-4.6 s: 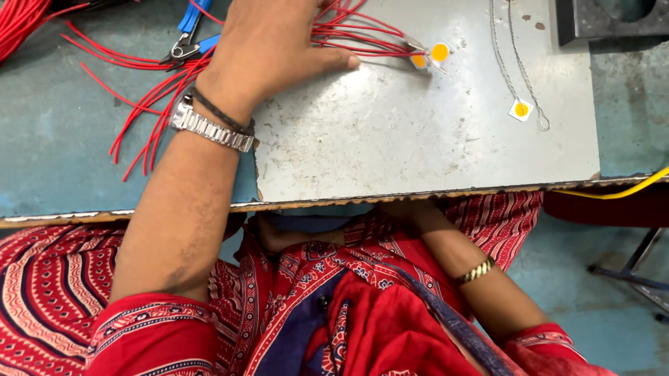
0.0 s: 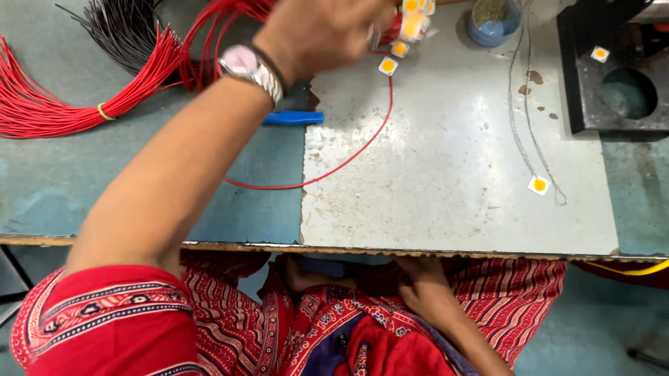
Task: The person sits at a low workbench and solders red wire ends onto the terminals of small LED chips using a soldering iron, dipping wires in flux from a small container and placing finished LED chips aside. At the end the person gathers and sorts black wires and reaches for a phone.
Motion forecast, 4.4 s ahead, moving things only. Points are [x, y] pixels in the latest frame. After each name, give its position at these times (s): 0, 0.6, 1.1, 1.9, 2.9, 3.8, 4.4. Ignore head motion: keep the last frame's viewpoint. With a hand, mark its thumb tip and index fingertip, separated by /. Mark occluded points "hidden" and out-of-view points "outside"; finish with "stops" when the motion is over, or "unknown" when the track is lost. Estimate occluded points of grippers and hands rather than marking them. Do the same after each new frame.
bunch of red wires with LED chips: [261, 10] [258, 23] [307, 14] stops
red wire bundle with yellow band: [102, 113] [102, 113] [102, 113] [59, 108] [202, 189] [34, 129] [34, 129]
single red wire: hidden hidden hidden hidden hidden [298, 223] [234, 125]
white and yellow LED chip: [538, 185] [538, 185] [484, 185] [424, 185] stops
small blue flux container: [493, 21] [493, 21] [493, 21] [493, 21] [493, 21] [493, 21] [475, 22]
left hand: [356, 36]/[358, 28] [328, 61]/[339, 30] [232, 122]/[217, 119] [150, 106]/[130, 95] [277, 164]/[284, 170] [210, 125]/[198, 84] [329, 123]/[326, 117]
right hand: [401, 281]/[392, 253] [472, 301]/[464, 282] [420, 196]/[443, 145] [369, 242]/[383, 181] [308, 170]/[300, 157] [473, 251]/[472, 256] [450, 46]/outside

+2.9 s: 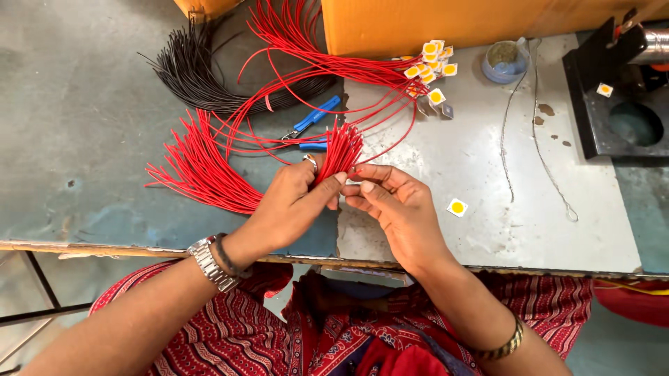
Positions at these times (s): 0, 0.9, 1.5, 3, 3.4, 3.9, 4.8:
red wire bundle with yellow band: [277, 198] [141, 145] [141, 145] hidden hidden hidden hidden
single red wire: hidden [366, 229] [306, 142] [361, 74] [363, 71] [354, 75] [361, 69]
small blue flux container: [505, 62] [505, 62] [504, 55] [476, 46] [474, 46] [487, 38] [486, 35]
left hand: [342, 177]/[343, 184] [294, 141]/[285, 107] [387, 141]/[385, 136] [467, 34]/[459, 33] [464, 31]/[456, 33] [450, 17]/[444, 30] [455, 32]/[448, 32]
right hand: [366, 183]/[356, 173] [539, 252]/[537, 258] [484, 76]/[547, 14] [468, 65]/[510, 10] [466, 68]/[512, 7] [479, 58]/[517, 13] [477, 54]/[518, 4]

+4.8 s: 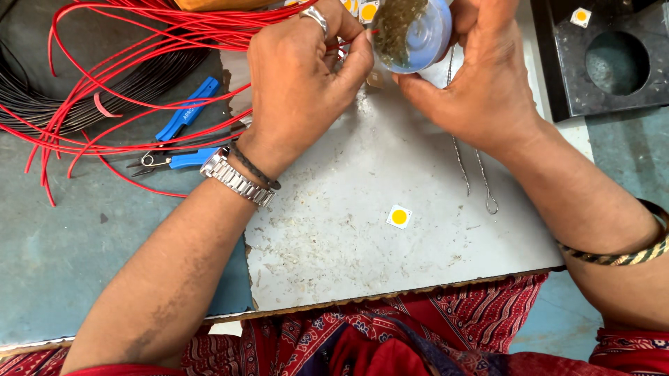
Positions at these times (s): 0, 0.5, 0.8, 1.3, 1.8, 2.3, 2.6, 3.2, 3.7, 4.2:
single red wire: [219, 125] [218, 125] [216, 127] [259, 177] [200, 196] [227, 193] [246, 194] [224, 201] [221, 218] [253, 189]
white and yellow LED chip: [398, 216] [398, 216] [398, 216] [398, 216] [394, 227] [375, 246] [379, 244] [345, 280] stops
small blue flux container: [412, 33] [417, 29] [423, 26] [433, 58] stops
left hand: [361, 38]/[350, 40] [359, 37]/[348, 41] [365, 33]/[349, 42] [402, 161]/[393, 158] [327, 219]/[325, 210] [341, 233]/[336, 217] [358, 255]/[356, 238] [331, 262]/[346, 245] [336, 281]/[348, 264] [361, 252]/[362, 238]
right hand: [402, 66]/outside [407, 68]/outside [414, 66]/[456, 1] [449, 97]/[485, 29] [373, 261]/[373, 245] [380, 253]/[391, 232] [391, 247]/[394, 227] [602, 264]/[625, 234] outside outside

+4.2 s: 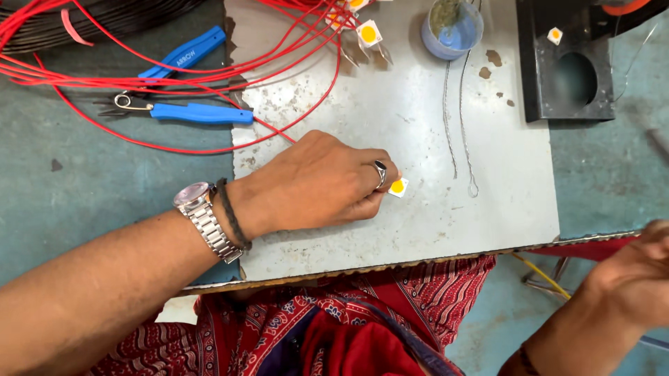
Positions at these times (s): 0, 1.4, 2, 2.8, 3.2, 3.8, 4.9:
single red wire: [274, 129] [273, 134] [265, 134] [260, 135] [261, 137] [260, 139] outside
white and yellow LED chip: [398, 187] [398, 187] [398, 187] [398, 187] [398, 187] [398, 187] outside
yellow and blue soldering iron: hidden [547, 250] [544, 244] [543, 251] [535, 243] [552, 247] hidden
left hand: [373, 196]/[372, 185] [372, 195]/[364, 191] [363, 201]/[363, 193] [360, 205]/[361, 197] [360, 206]/[357, 198] [356, 210]/[357, 200] outside
right hand: outside/[658, 228] [559, 242]/[556, 236] [544, 238]/[546, 232] [533, 241]/[537, 234] [526, 234]/[527, 227] [545, 230]/[540, 229] outside/[668, 111]

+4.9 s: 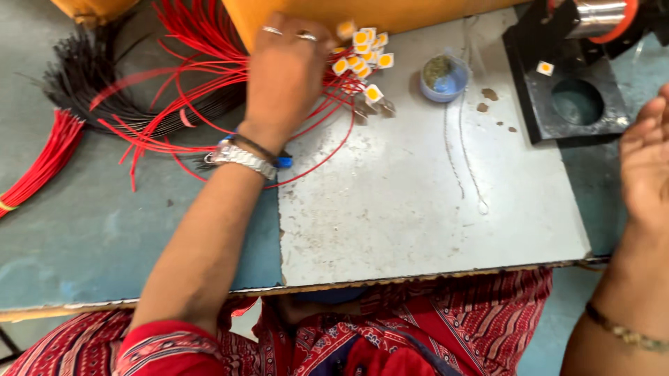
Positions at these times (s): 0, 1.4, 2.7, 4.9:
bunch of red wires with LED chips: [246, 69] [303, 77] hidden [502, 182]
left hand: [331, 44]/[327, 40] [325, 82]/[324, 74] outside [470, 255]/[435, 200]
right hand: outside [498, 215]/[526, 196] [655, 364]/[637, 348] [546, 194]/[551, 184]

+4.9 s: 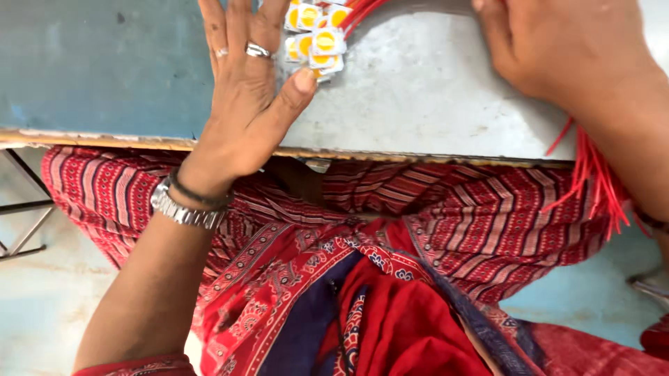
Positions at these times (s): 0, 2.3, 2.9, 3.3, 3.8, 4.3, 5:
bunch of red wires with LED chips: [439, 2] outside outside stops
black wire bundle: hidden hidden outside outside outside [138, 257] [136, 266]
left hand: [323, 76]/outside outside outside unknown
right hand: [495, 19]/[509, 6] outside [224, 139]/[163, 14] [311, 225]/[291, 159] [188, 267]/[155, 230] [74, 279]/[84, 243] [66, 275]/[75, 249]

